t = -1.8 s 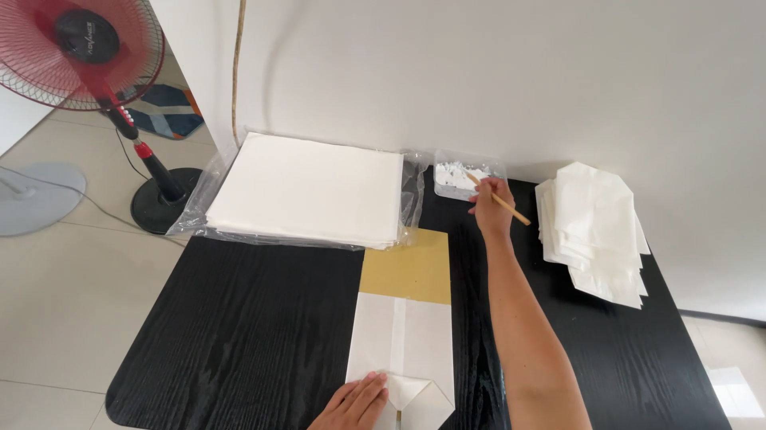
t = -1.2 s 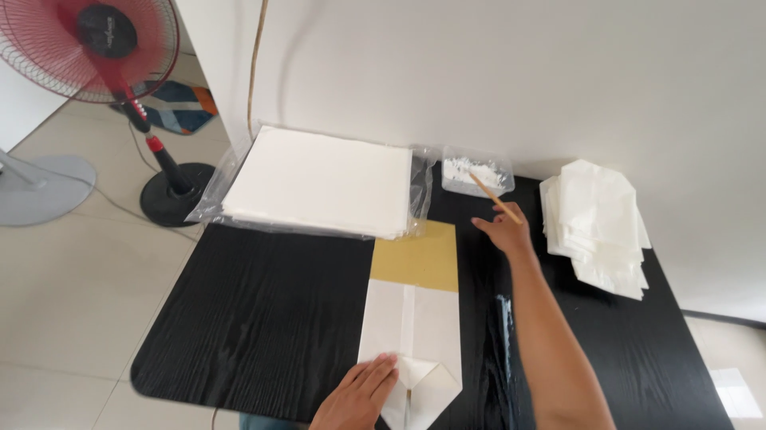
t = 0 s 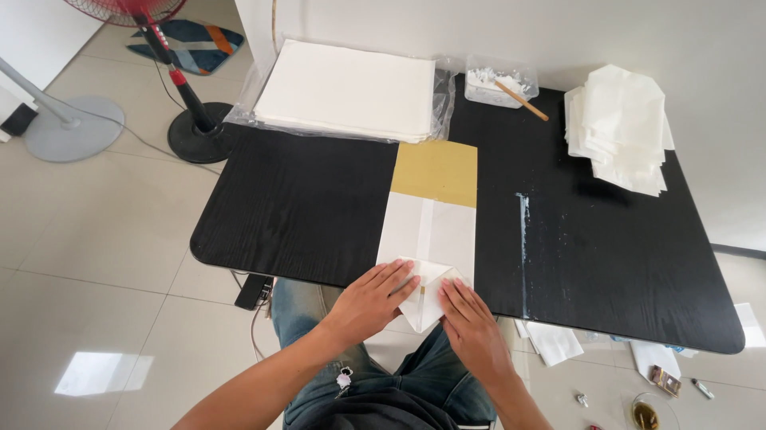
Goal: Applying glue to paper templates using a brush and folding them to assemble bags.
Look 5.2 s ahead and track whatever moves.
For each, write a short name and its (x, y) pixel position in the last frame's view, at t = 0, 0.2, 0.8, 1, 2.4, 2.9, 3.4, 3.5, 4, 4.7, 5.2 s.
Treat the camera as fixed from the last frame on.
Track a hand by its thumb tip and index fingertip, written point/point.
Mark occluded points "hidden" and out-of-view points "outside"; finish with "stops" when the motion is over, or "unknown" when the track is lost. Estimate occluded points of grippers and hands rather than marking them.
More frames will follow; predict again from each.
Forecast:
wooden glue brush: (517, 97) (517, 97) (517, 97) (517, 97) (517, 97) (517, 97) (517, 97) (517, 97) (524, 89) (531, 82) (540, 91)
white paper bag: (426, 248) (425, 253) (426, 247) (427, 247) (428, 221) (422, 223) (422, 225) (421, 226) (422, 225) (422, 228) (421, 239)
yellow cardboard template: (436, 174) (436, 174) (436, 174) (436, 174) (435, 156) (433, 157) (433, 157) (433, 157) (433, 157) (433, 157) (431, 169)
left hand: (400, 306)/(417, 277) (396, 301)/(416, 283) (413, 300)/(413, 263) (416, 293)/(414, 246) (417, 256)/(412, 233) (424, 300)/(406, 243) (431, 325)/(402, 243) (431, 322)/(401, 243) (436, 311)/(403, 244) (436, 311)/(403, 246) (428, 318)/(399, 256)
right hand: (444, 315)/(439, 290) (445, 313)/(439, 297) (434, 309)/(444, 294) (430, 303)/(445, 292) (424, 258)/(441, 245) (404, 312)/(431, 262) (474, 180)/(487, 172) (487, 157)/(515, 144) (534, 121)/(533, 129) (515, 103)/(537, 77) (442, 149)/(462, 134)

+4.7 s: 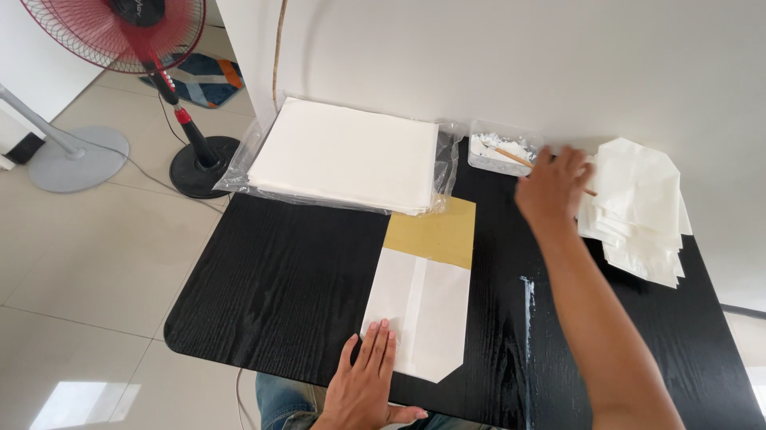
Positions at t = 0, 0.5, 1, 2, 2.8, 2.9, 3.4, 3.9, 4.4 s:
white paper bag: (416, 313) (413, 330) (417, 352) (398, 379) (410, 315) (410, 318) stops
yellow cardboard template: (432, 234) (429, 247) (452, 264) (414, 308) (449, 235) (446, 238) stops
left hand: (427, 414)/(394, 333) (419, 426)/(389, 349) outside/(388, 371) (393, 394)/(374, 360) outside/(423, 361) (431, 420)/(422, 355) (411, 314)/(422, 283) (414, 313)/(422, 275) (400, 296)/(389, 264)
right hand: (519, 178)/(543, 153) (441, 225)/(462, 206) (477, 242)/(495, 241) (411, 373)/(419, 341) (486, 201)/(485, 209) (480, 206)/(487, 197) (427, 308)/(425, 284) (429, 306)/(431, 282) (451, 306)/(461, 290)

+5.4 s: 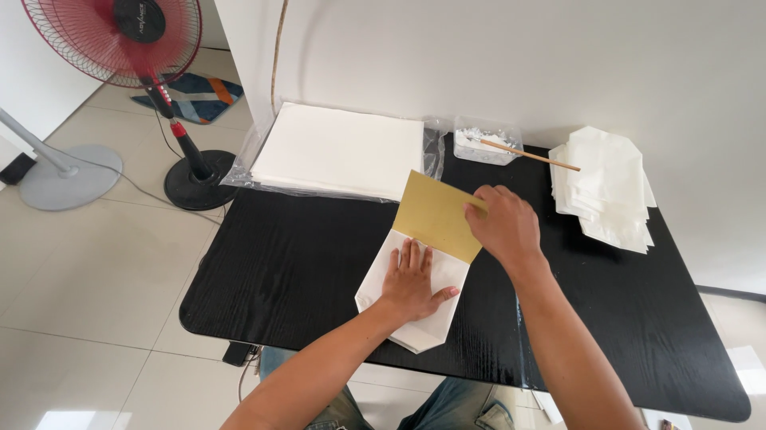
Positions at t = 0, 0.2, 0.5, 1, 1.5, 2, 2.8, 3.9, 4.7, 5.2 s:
white paper bag: (413, 290) (408, 293) (407, 336) (415, 336) (420, 334) (417, 344) (434, 327) (365, 371) (636, 234) (600, 176)
yellow cardboard template: (438, 216) (428, 231) (423, 266) (421, 263) (420, 266) (433, 282) (460, 275) (431, 264) (410, 273) (413, 269)
left hand: (459, 287)/(429, 252) (434, 298)/(414, 266) (409, 304)/(384, 286) (422, 302)/(397, 257) (437, 301)/(399, 258) (411, 317)/(369, 266) (437, 345)/(414, 369) (330, 383)/(348, 380) (393, 310)/(382, 274) unknown
right hand: (469, 211)/(476, 206) (448, 260)/(448, 251) (417, 335)/(418, 303) (404, 274)/(409, 255) (423, 239)/(436, 232) (442, 217)/(456, 240) (479, 196)/(497, 233) (412, 297)/(401, 254) (676, 238)/(687, 222) (636, 168)/(654, 161)

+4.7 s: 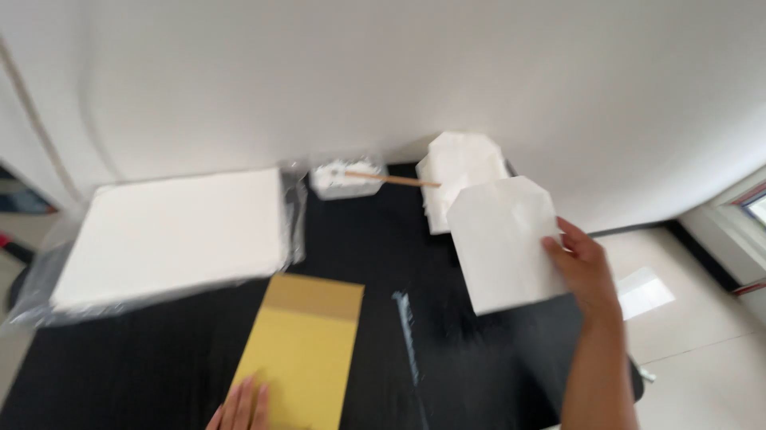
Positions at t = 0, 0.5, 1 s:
white paper bag: (509, 242) (473, 178) (472, 169)
right hand: (541, 241)/(548, 219) (500, 164)/(514, 152) (526, 181)/(557, 122)

